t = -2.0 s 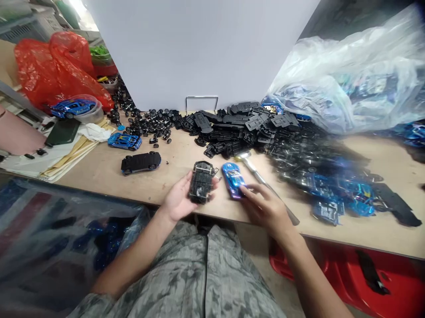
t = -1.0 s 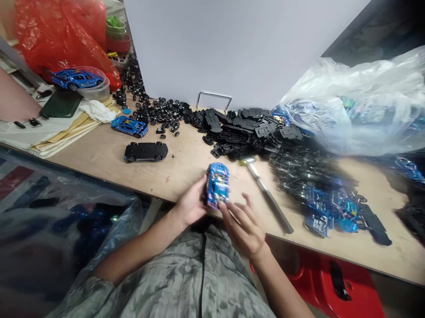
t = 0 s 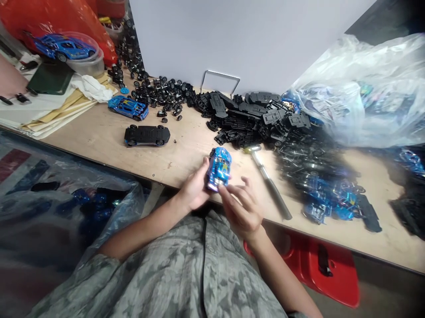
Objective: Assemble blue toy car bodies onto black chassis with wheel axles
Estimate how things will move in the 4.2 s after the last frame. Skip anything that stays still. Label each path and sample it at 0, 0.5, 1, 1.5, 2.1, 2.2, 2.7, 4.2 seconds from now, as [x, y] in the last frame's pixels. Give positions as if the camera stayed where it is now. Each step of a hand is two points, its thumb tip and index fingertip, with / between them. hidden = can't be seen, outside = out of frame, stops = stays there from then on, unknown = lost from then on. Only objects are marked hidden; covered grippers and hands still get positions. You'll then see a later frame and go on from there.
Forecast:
blue toy car body: [219, 169] [220, 166] [219, 172] [219, 184] stops
black toy car chassis with wheels: [209, 172] [212, 168] [219, 176] [222, 181] [224, 181] [225, 182] [221, 182] [221, 190]
left hand: [206, 156]/[226, 161] [229, 169]/[228, 168] [226, 184]/[227, 177] [225, 189]/[228, 181] [226, 187]/[223, 184] [227, 188]/[222, 185] [219, 185]/[214, 182] [220, 191]/[234, 182]
right hand: [226, 195]/[220, 186] [224, 197]/[219, 187] [232, 188]/[243, 167] [226, 192]/[227, 181] [228, 193]/[227, 183] [229, 191]/[227, 184] [226, 192]/[227, 186] [234, 195]/[232, 184]

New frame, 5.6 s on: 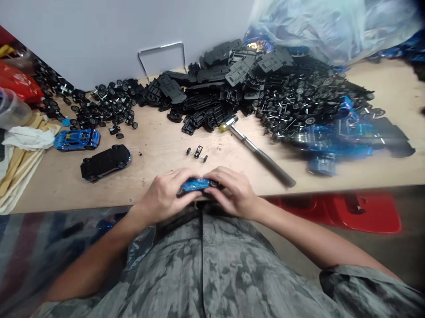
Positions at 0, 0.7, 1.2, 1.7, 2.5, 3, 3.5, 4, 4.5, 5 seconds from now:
blue toy car body: [197, 185] [207, 193] [188, 192] [188, 191] [185, 193] [189, 192] [216, 196] [209, 190] [208, 188] [204, 191]
black toy car chassis with wheels: [199, 190] [206, 203] [191, 183] [190, 183] [188, 185] [191, 184] [217, 190] [210, 186] stops
small hammer with yellow tip: [260, 153] [260, 153] [258, 150] [245, 196] [242, 208] [256, 176] [268, 160] stops
left hand: [200, 192]/[204, 178] [203, 205]/[207, 190] [201, 182]/[194, 171] [198, 183]/[195, 174] [198, 183]/[192, 175] [204, 181]/[196, 176] [218, 197]/[214, 183] [212, 192]/[204, 185] [211, 191]/[205, 186] [210, 192]/[204, 189]
right hand: [207, 189]/[200, 181] [222, 200]/[220, 198] [265, 157]/[262, 157] [264, 217]/[255, 198] [260, 228]/[253, 207] [277, 199]/[265, 179] [220, 200]/[216, 190] [212, 205]/[209, 188] [212, 202]/[208, 186] [214, 199]/[204, 187]

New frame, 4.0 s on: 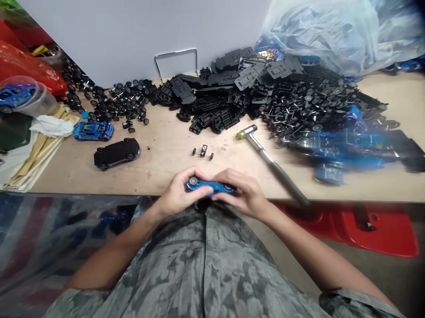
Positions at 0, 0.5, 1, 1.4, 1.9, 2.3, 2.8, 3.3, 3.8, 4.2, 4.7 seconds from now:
blue toy car body: [211, 186] [209, 184] [206, 187] [211, 184] [214, 179] [196, 165] [204, 182] [201, 180] [199, 181] [196, 181] [201, 180]
black toy car chassis with wheels: [211, 183] [209, 181] [210, 181] [212, 180] [214, 175] [200, 176] [205, 187] hidden hidden hidden [202, 184]
left hand: [212, 188]/[206, 182] [212, 187]/[206, 182] [211, 188]/[205, 185] [211, 186]/[207, 180] [209, 179]/[198, 164] [200, 176]/[202, 162] [205, 186]/[210, 175] [207, 187]/[207, 174] [207, 186]/[206, 175] [204, 186]/[203, 176] [205, 185]/[202, 175]
right hand: [212, 200]/[210, 184] [212, 198]/[209, 182] [214, 194]/[205, 183] [214, 197]/[213, 182] [213, 188]/[215, 178] [208, 191]/[213, 168] [218, 185]/[210, 178] [215, 181]/[221, 186] [207, 183]/[219, 187] [201, 184]/[212, 188] [203, 193]/[202, 176]

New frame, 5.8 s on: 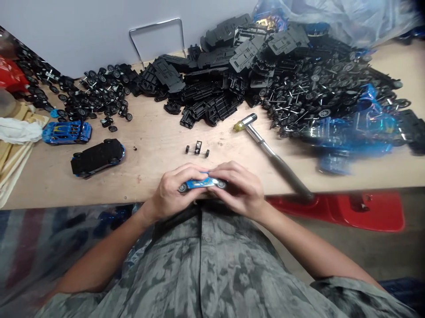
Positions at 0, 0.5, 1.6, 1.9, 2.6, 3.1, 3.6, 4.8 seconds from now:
right hand: [213, 188]/[207, 178] [218, 193]/[208, 188] [217, 190]/[206, 182] [215, 188]/[209, 172] [219, 191]/[209, 178] [220, 187]/[209, 183] [208, 184]/[215, 186] [214, 188]/[208, 177]

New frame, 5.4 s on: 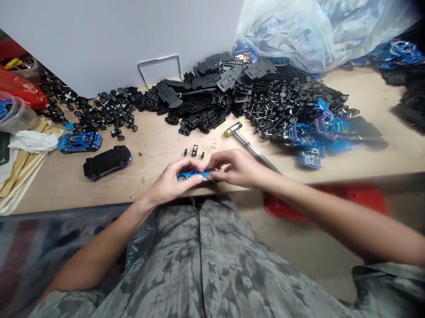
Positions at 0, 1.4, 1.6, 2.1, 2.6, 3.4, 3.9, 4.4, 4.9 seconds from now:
blue toy car body: [197, 177] [206, 175] [206, 175] [202, 175] [206, 174] [198, 182] [199, 182] [202, 173] [208, 187]
small hammer with yellow tip: [258, 156] [258, 156] [258, 156] [258, 156] [258, 156] [258, 184] [258, 194] [259, 158] [259, 159]
left hand: [204, 177]/[202, 172] [202, 183]/[207, 180] [203, 183]/[207, 180] [202, 185]/[206, 182] [203, 179]/[205, 177] [200, 185]/[201, 171] [200, 185]/[199, 172] [201, 183]/[199, 167] [208, 167]/[213, 178]
right hand: [208, 176]/[206, 174] [215, 184]/[207, 177] [215, 187]/[207, 183] [212, 184]/[206, 173] [215, 183]/[213, 168] [270, 209]/[272, 189] [267, 217]/[272, 199] [271, 170]/[265, 155] [231, 194]/[219, 170]

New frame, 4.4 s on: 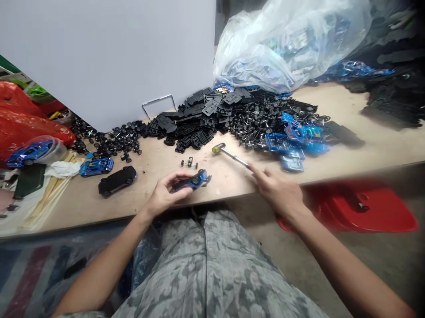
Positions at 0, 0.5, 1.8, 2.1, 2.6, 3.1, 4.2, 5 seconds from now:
blue toy car body: [193, 182] [196, 191] [200, 185] [200, 186] [196, 186] stops
black toy car chassis with wheels: [191, 178] hidden hidden hidden [198, 190] hidden hidden [195, 191]
left hand: [193, 189]/[191, 177] [196, 175]/[204, 186] [201, 193]/[204, 177] [202, 193]/[206, 177] [201, 193]/[204, 180] [200, 191]/[200, 184] [201, 194]/[198, 180] [199, 193]/[196, 182]
right hand: [256, 175]/[249, 163] [212, 194]/[199, 174] [204, 189]/[203, 182] [205, 189]/[200, 186] [209, 190]/[206, 179] [208, 191]/[201, 186] [200, 189]/[208, 192] [200, 192]/[196, 182]

